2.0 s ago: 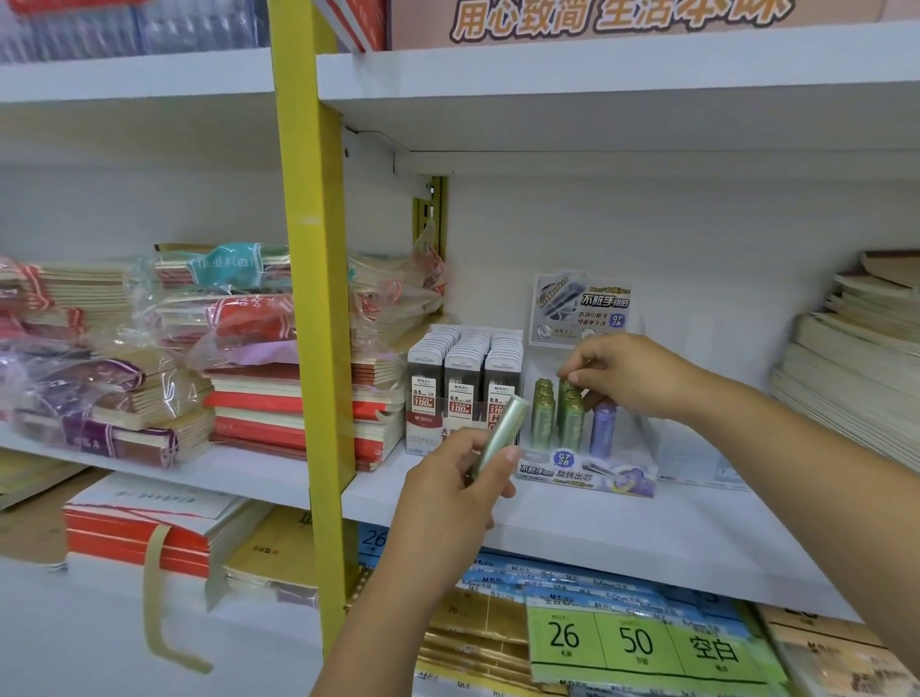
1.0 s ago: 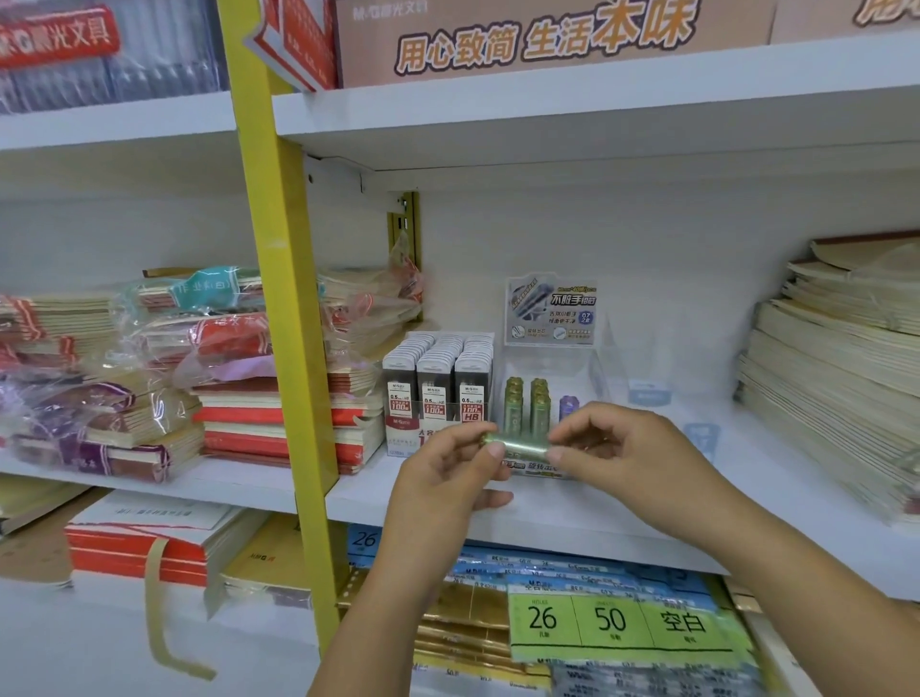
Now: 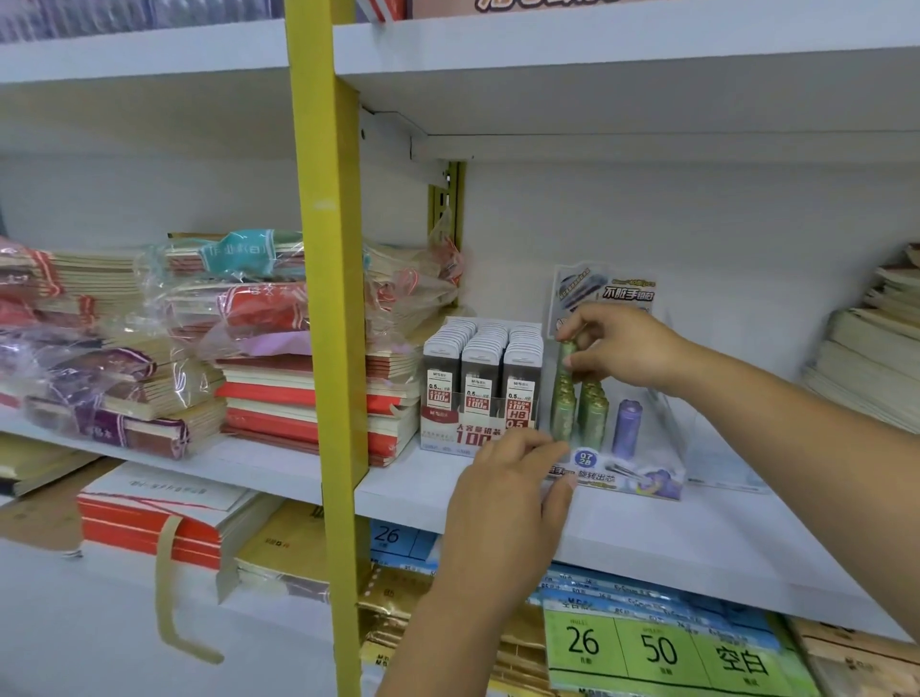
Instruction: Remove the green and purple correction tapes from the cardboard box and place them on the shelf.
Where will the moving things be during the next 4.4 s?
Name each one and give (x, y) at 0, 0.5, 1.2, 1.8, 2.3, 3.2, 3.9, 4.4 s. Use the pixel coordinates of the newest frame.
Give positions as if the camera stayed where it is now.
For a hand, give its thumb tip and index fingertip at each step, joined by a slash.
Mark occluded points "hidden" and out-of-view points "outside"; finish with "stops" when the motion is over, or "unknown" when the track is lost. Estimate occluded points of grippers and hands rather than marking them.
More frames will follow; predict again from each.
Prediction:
green correction tape: (566, 362) (562, 384) hidden hidden hidden hidden hidden hidden
left hand: (572, 468)/(572, 431) (573, 468)/(573, 433) outside outside outside outside outside outside
right hand: (565, 364)/(558, 342) (560, 364)/(552, 367) outside outside outside outside outside outside

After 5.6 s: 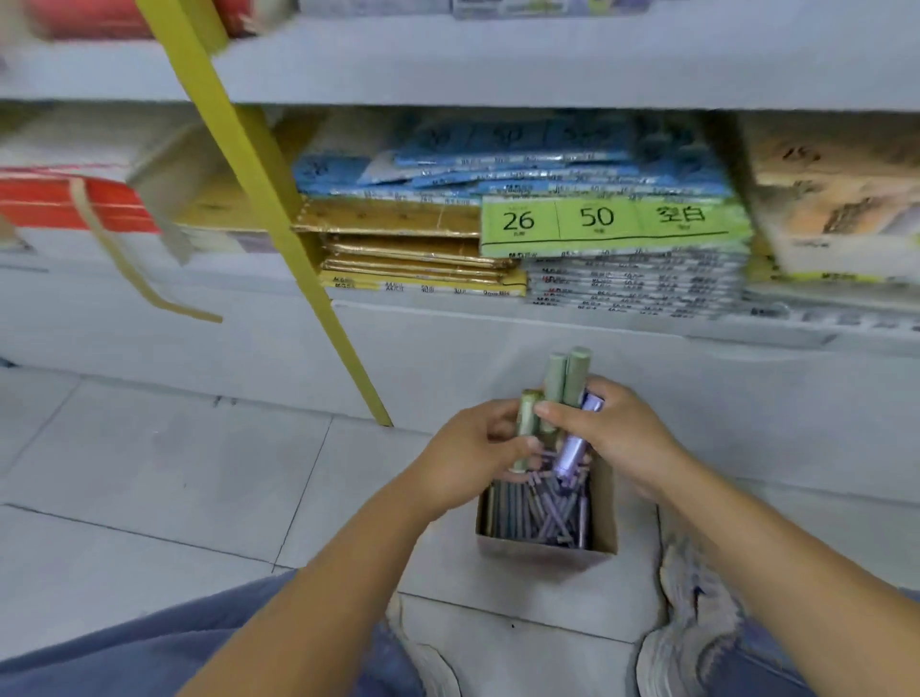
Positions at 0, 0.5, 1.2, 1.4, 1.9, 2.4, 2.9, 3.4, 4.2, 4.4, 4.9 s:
purple correction tape: (576, 438) (649, 247) (643, 150) (619, 133) (624, 72) (606, 30) outside outside outside outside outside
green correction tape: (575, 379) (615, 135) (581, 28) (534, 27) (489, 92) (495, 61) (520, 32) outside outside outside outside
green correction tape: (553, 391) (570, 172) (510, 18) (474, 6) (443, 10) outside outside outside outside outside outside
green correction tape: (525, 428) (512, 139) (477, 30) (444, 24) (428, 40) (415, 17) outside outside outside outside outside
left hand: (534, 439)/(547, 410) (595, 149)/(586, 175) (604, 8)/(573, 60) outside/(555, 47) (523, 21)/(509, 58) outside/(511, 20) outside outside outside outside outside
right hand: (535, 409)/(537, 398) (553, 208)/(552, 162) (536, 102)/(564, 93) (530, 93)/(548, 66) (548, 84)/(588, 2) (550, 74)/outside outside outside outside outside outside

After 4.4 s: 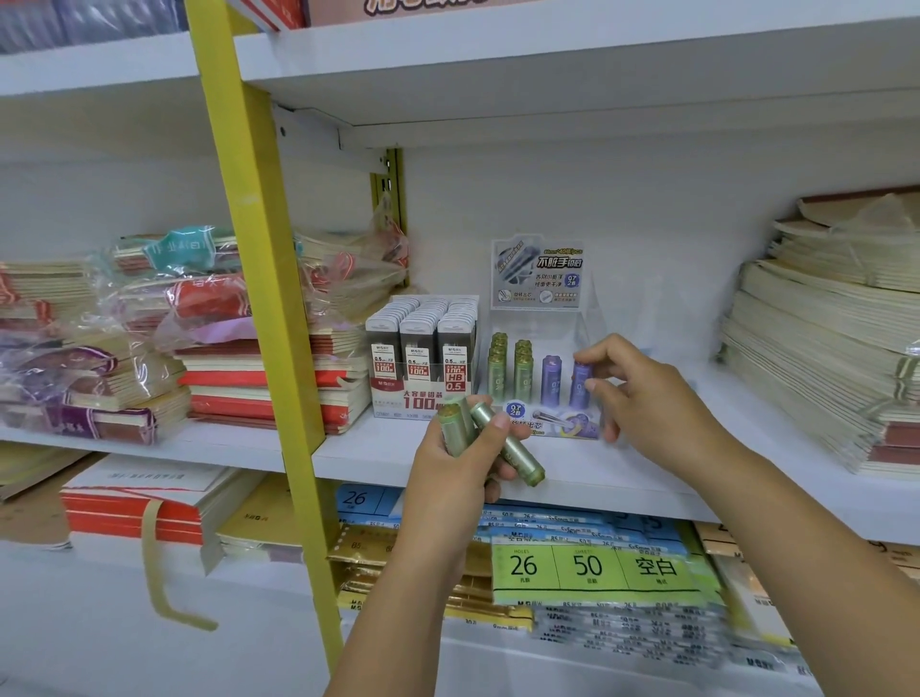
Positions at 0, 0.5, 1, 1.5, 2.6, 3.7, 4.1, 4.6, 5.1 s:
green correction tape: (509, 444) (514, 408) (517, 393) (533, 304) hidden hidden hidden hidden hidden
green correction tape: (463, 421) (453, 393) (448, 390) (453, 379) (484, 390) (494, 295) (495, 325) (482, 332) hidden
green correction tape: (453, 430) (438, 407) (433, 405) (443, 400) (453, 402) (442, 377) (451, 383) (455, 379) (516, 391)
left hand: (502, 410)/(497, 400) (497, 388)/(500, 387) (484, 382)/(491, 390) (470, 397)/(484, 393) (514, 404)/(503, 384) (447, 384)/(452, 378) (461, 381)/(471, 389) (465, 385)/(472, 375) (491, 411)/(498, 388)
right hand: (592, 376)/(576, 369) (548, 421)/(547, 400) (547, 385)/(534, 375) (537, 284)/(522, 266) (499, 372)/(480, 356) (510, 292)/(506, 264) (505, 327)/(497, 309) (505, 285)/(486, 287) (538, 366)/(519, 342)

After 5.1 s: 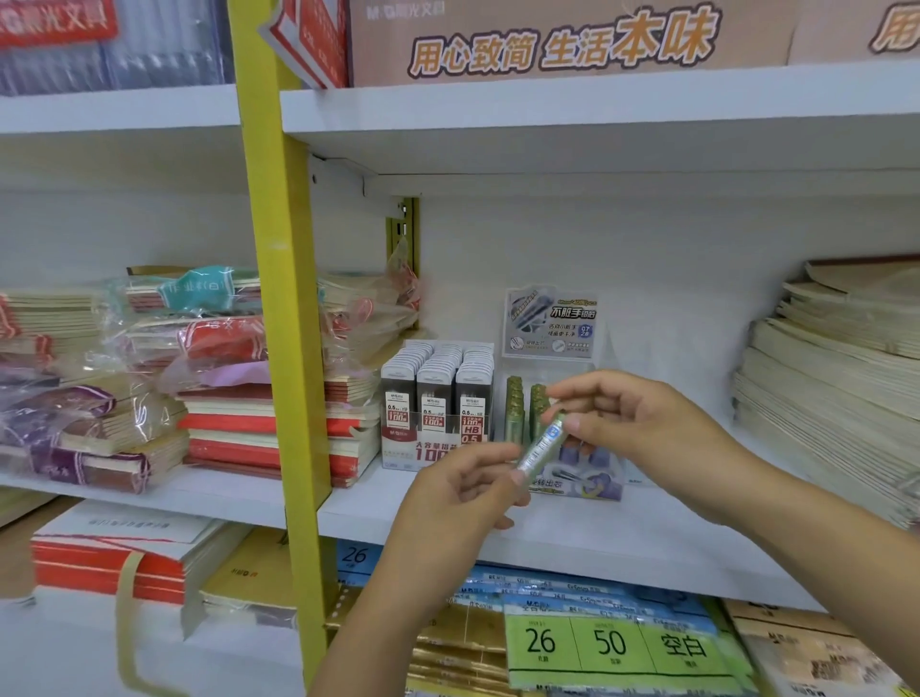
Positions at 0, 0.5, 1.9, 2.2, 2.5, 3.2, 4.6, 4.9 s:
green correction tape: (540, 450) (550, 346) hidden hidden hidden hidden hidden hidden
left hand: (514, 470)/(521, 445) (535, 474)/(535, 435) outside outside outside outside outside outside
right hand: (564, 424)/(545, 398) (555, 331)/(545, 312) outside outside outside outside outside outside

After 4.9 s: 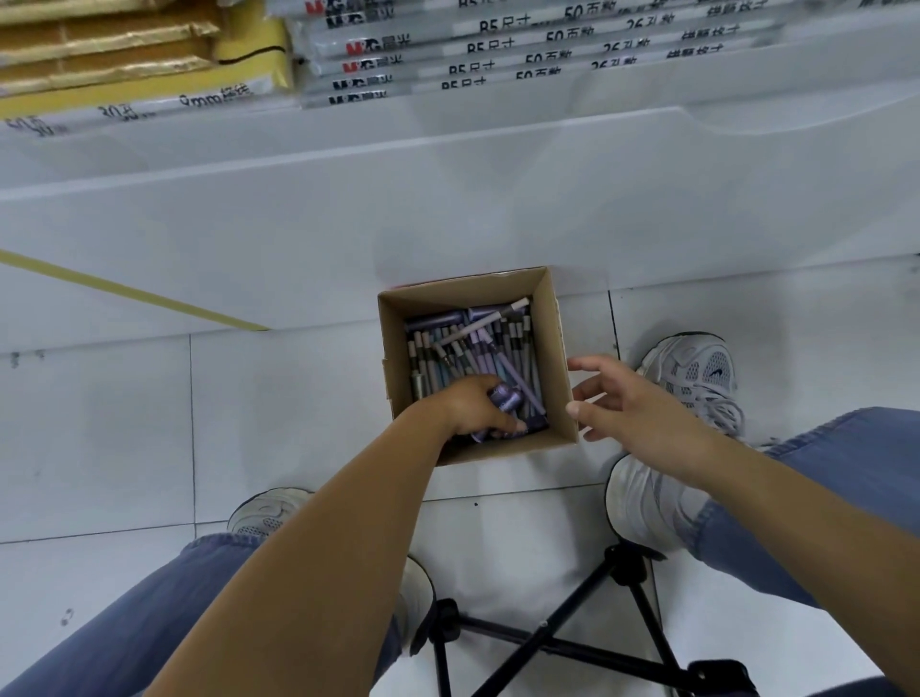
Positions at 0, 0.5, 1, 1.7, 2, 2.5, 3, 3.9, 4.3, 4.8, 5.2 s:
bunch of purple correction tapes: (505, 398) (454, 366) (353, 400) (365, 399) stops
purple correction tape: hidden hidden hidden (480, 325) (465, 328) (453, 325) (451, 322) (429, 361) (427, 359) (445, 343) (438, 349)
left hand: (521, 426)/(514, 397) (468, 395)/(470, 359) (381, 406)/(374, 381) (397, 404)/(386, 391) (396, 404)/(384, 395) (394, 403)/(384, 391) (394, 406)/(385, 393) stops
right hand: (564, 401)/(560, 362) (566, 404)/(563, 365) (482, 324)/(475, 307) (482, 333)/(482, 317) (473, 333)/(475, 318) (453, 335)/(460, 321) (453, 331)/(453, 324) (420, 403)/(422, 364) (410, 397)/(407, 367) (428, 358)/(426, 342) (411, 384)/(418, 361)

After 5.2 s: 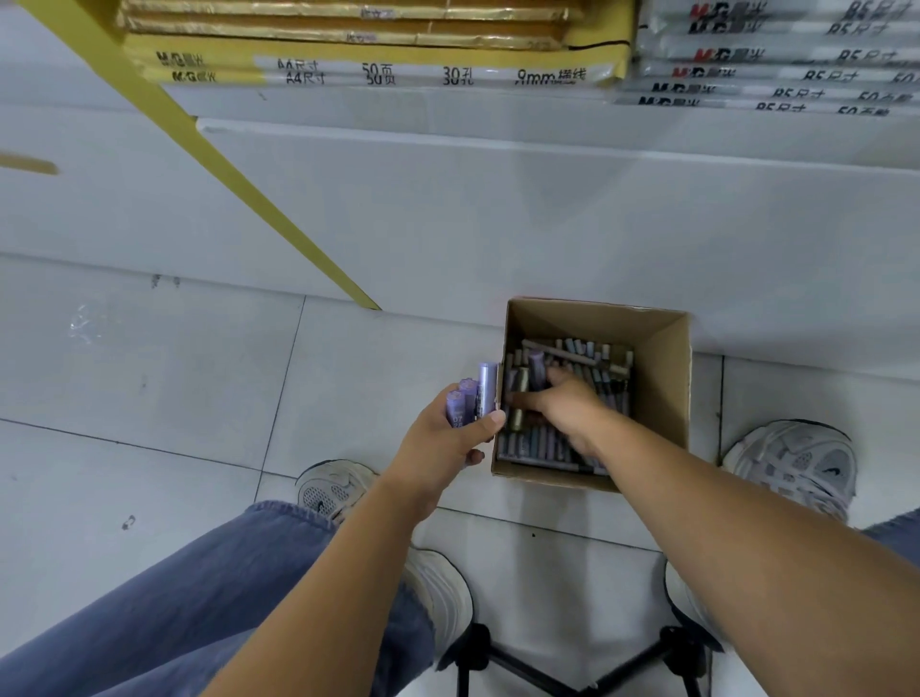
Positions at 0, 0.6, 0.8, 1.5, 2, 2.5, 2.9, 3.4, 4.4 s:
bunch of purple correction tapes: (471, 398) (542, 354) (600, 304) hidden hidden hidden hidden hidden hidden
purple correction tape: (538, 369) (649, 342) (797, 301) hidden hidden hidden hidden hidden hidden
green correction tape: (519, 394) (606, 358) (712, 334) hidden hidden hidden hidden hidden hidden
left hand: (499, 412)/(494, 398) (582, 374)/(567, 370) (696, 362)/(703, 317) unknown
right hand: (504, 396)/(512, 375) (585, 352)/(575, 326) (691, 320)/(638, 260) unknown

